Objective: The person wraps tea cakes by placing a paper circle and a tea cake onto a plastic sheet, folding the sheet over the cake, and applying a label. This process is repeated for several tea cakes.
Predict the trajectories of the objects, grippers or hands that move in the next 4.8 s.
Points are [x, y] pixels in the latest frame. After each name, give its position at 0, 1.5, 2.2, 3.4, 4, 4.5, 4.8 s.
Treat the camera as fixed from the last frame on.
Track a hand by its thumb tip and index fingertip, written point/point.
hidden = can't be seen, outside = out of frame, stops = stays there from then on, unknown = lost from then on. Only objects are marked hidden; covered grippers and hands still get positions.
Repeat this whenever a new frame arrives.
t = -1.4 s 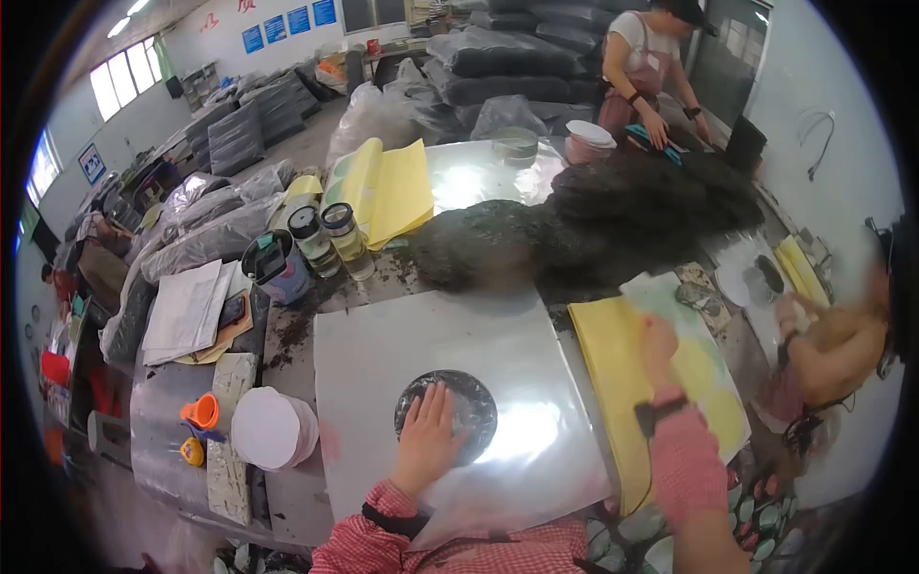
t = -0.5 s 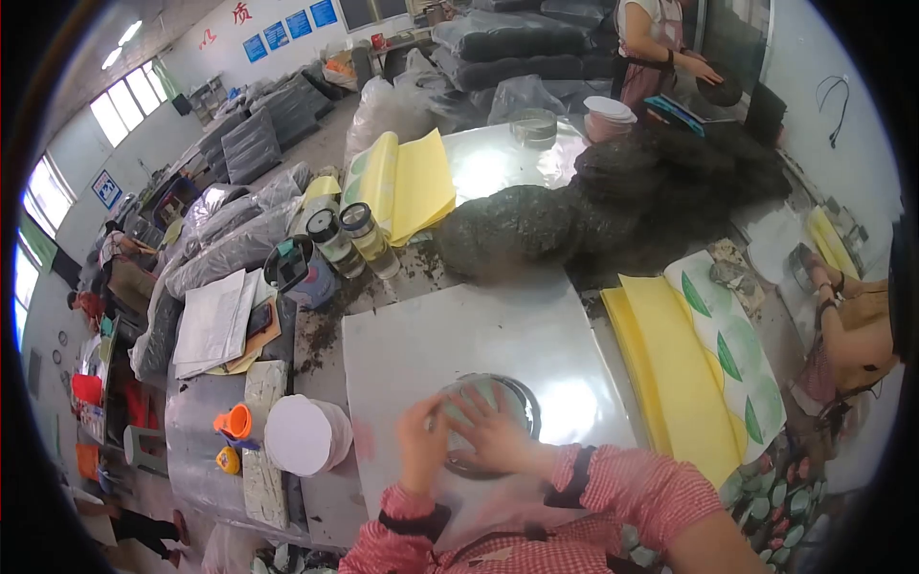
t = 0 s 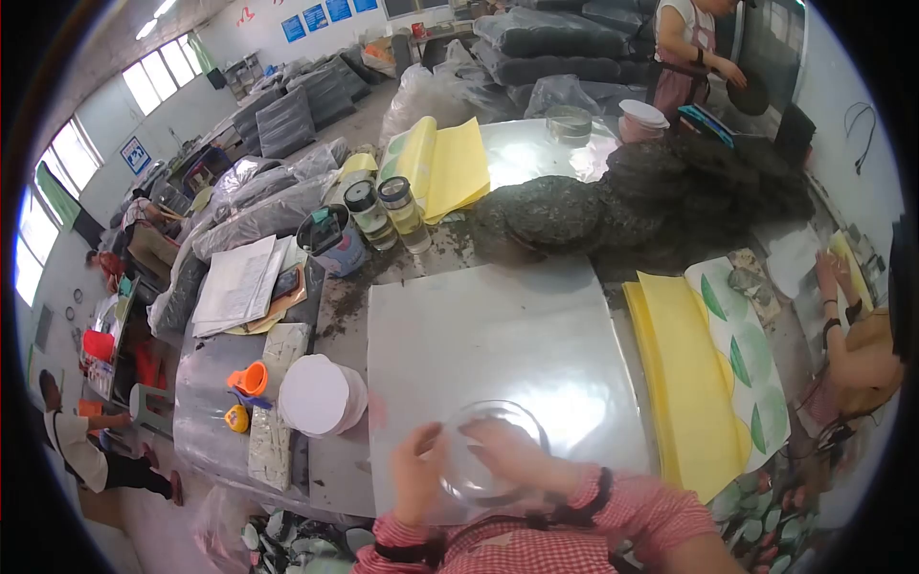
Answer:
dark round tea cake: hidden [539, 210] [480, 366] [485, 375] [474, 376] stops
round metal mold: [495, 449] [481, 373] stops
clear plastic sheet: [495, 380] [486, 379] [486, 379] [493, 386] [484, 389] [483, 381] [478, 361]
left hand: [438, 444]/[434, 432] [336, 419]/[326, 404] [460, 438]/[464, 422] [462, 399]/[469, 351] [428, 476]/[422, 462] [494, 439]/[453, 396] [489, 402]/[471, 393]
right hand: [476, 454]/[468, 429] [640, 334]/[637, 318] [518, 411]/[502, 393] [507, 391]/[496, 363] [573, 461]/[572, 438] [522, 458]/[533, 412] [516, 370]/[544, 325]

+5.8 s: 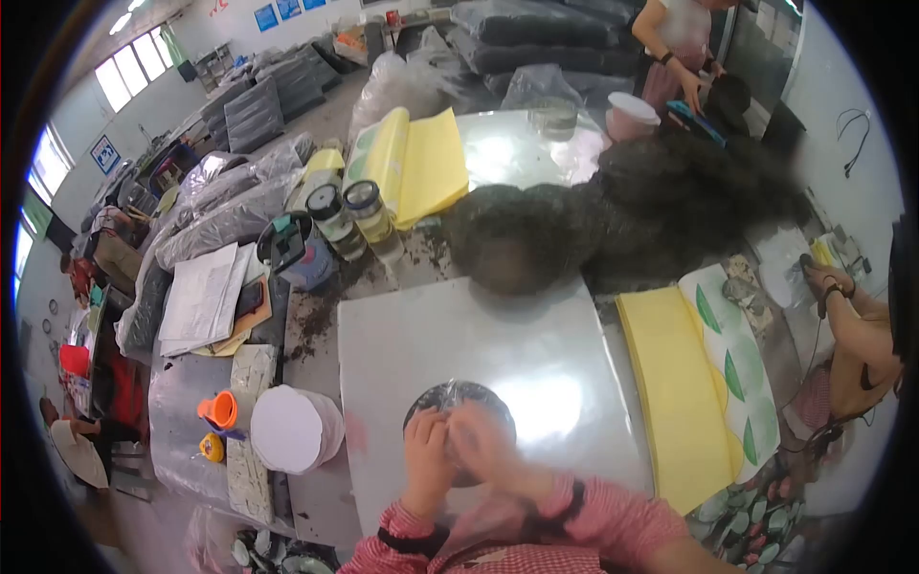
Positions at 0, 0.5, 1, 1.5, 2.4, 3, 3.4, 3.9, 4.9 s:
dark round tea cake: [515, 247] [515, 247] [515, 247] [515, 247] [515, 247] [515, 247] [515, 247] [515, 247] [472, 398]
round metal mold: hidden hidden hidden hidden [503, 445] [458, 502] [465, 540] [471, 404] hidden
round green label: hidden [770, 433] [768, 433] [552, 423] [458, 433] hidden hidden hidden hidden
clear plastic sheet: hidden hidden hidden hidden hidden [449, 422] [464, 430] [471, 425] [475, 420]
left hand: [453, 440]/[451, 421] [473, 452]/[465, 407] [469, 450]/[462, 405] [483, 452]/[474, 411] [444, 457]/[437, 427] [401, 548]/[393, 544] [404, 537]/[397, 533] [386, 511]/[375, 497] [463, 440]/[445, 407]
right hand: [465, 428]/[457, 419] [668, 417]/[672, 407] [762, 445]/[763, 444] [561, 453]/[582, 404] [442, 461]/[427, 421] [487, 519]/[483, 496] [514, 555]/[500, 545] [508, 492]/[517, 460] [522, 395]/[529, 369]

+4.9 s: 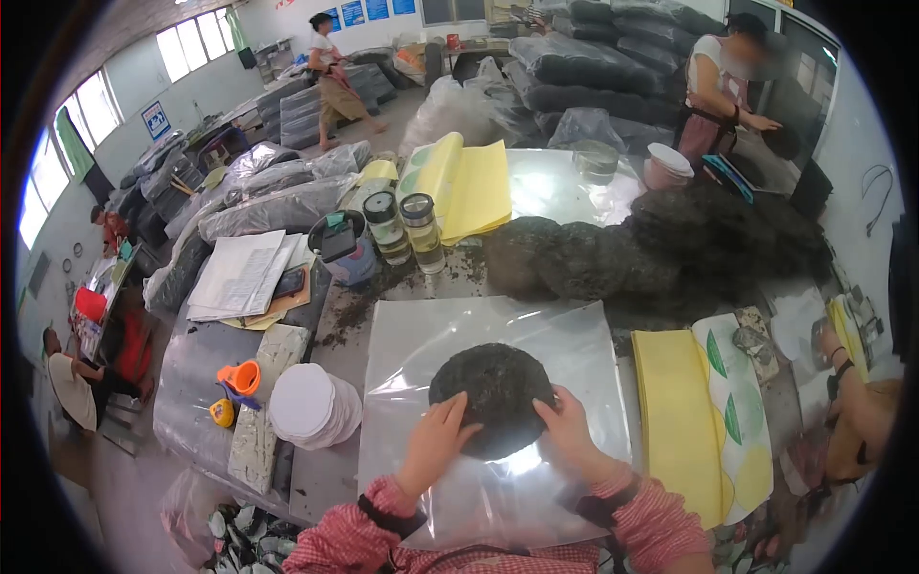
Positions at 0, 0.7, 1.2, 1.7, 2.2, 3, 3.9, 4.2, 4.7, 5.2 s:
dark round tea cake: [491, 399] [491, 405] [490, 408] [490, 408] [492, 412] [496, 419] [494, 420] [493, 419] [494, 422] [472, 437]
round green label: hidden hidden hidden hidden hidden hidden [791, 455] [502, 413] [494, 419] [470, 436]
clear plastic sheet: [491, 419] [492, 414] [496, 427] [492, 413] [486, 385] [496, 419] [494, 420] [493, 419] [494, 422] [472, 437]
left hand: [476, 437]/[466, 402] [474, 434]/[478, 374] [438, 515]/[434, 503] [505, 470]/[478, 424] [475, 421]/[451, 388] [492, 429]/[494, 396] [511, 443]/[503, 396] [512, 447]/[511, 405] [451, 424]/[442, 398] [470, 477]/[465, 447]
right hand: [537, 403]/[545, 382] [500, 402]/[505, 380] [580, 509]/[585, 483] [508, 517]/[531, 470] [480, 418]/[486, 388] [495, 424]/[497, 421] [770, 450]/[781, 451] [521, 455]/[539, 405] [463, 441]/[461, 398] [481, 439]/[486, 408]

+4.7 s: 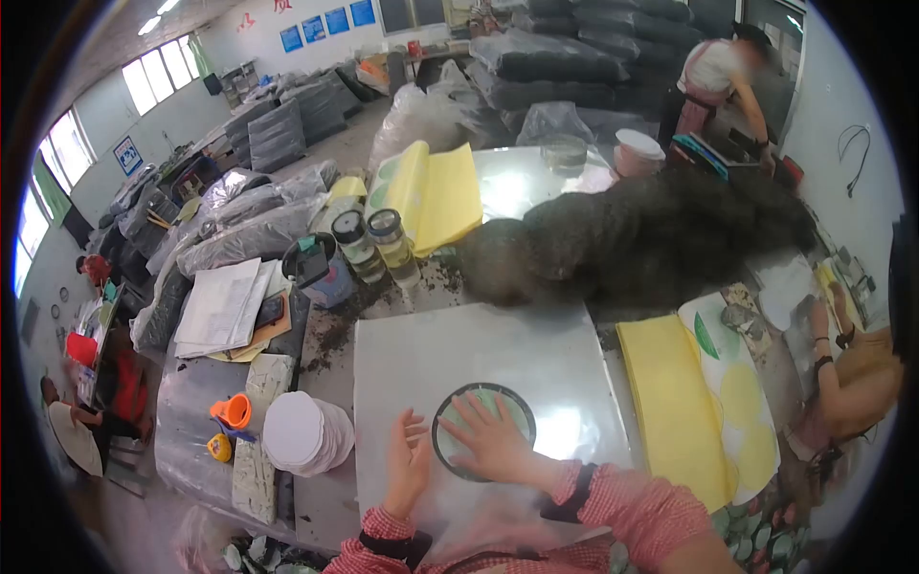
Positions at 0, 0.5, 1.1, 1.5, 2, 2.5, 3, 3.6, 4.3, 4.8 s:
dark round tea cake: [484, 432] [463, 450] hidden hidden hidden hidden hidden hidden hidden hidden
dark round tea cake: hidden hidden hidden hidden [561, 245] [556, 249] [480, 418] [483, 421] stops
round metal mold: hidden [513, 472] [468, 486] [431, 525] [479, 421] [479, 421] hidden hidden hidden hidden
round green label: [484, 429] [461, 449] hidden hidden hidden hidden hidden hidden hidden hidden
clear plastic sheet: [484, 432] [463, 450] hidden hidden hidden hidden hidden hidden hidden hidden
clear plastic sheet: hidden hidden [487, 435] [485, 441] [483, 428] [483, 428] [483, 428] [486, 430] [487, 433] [504, 409]
white paper circle: hidden [293, 435] [293, 435] [293, 435] [292, 428] [348, 421] hidden hidden hidden hidden
left hand: [441, 439]/[429, 413] [466, 491]/[456, 461] [398, 551]/[393, 544] [384, 525]/[385, 521] [314, 460]/[303, 447] [357, 465]/[356, 454] [471, 455]/[457, 408] [466, 458]/[464, 416] [385, 480]/[375, 461] [496, 457]/[480, 441]
right hand: [456, 454]/[448, 411] [473, 450]/[475, 419] [497, 532]/[503, 502] [477, 543]/[464, 512] [676, 390]/[674, 385] [567, 260]/[553, 238] [504, 474]/[488, 429] [490, 450]/[493, 425] [641, 426]/[663, 392] [586, 453]/[613, 408]

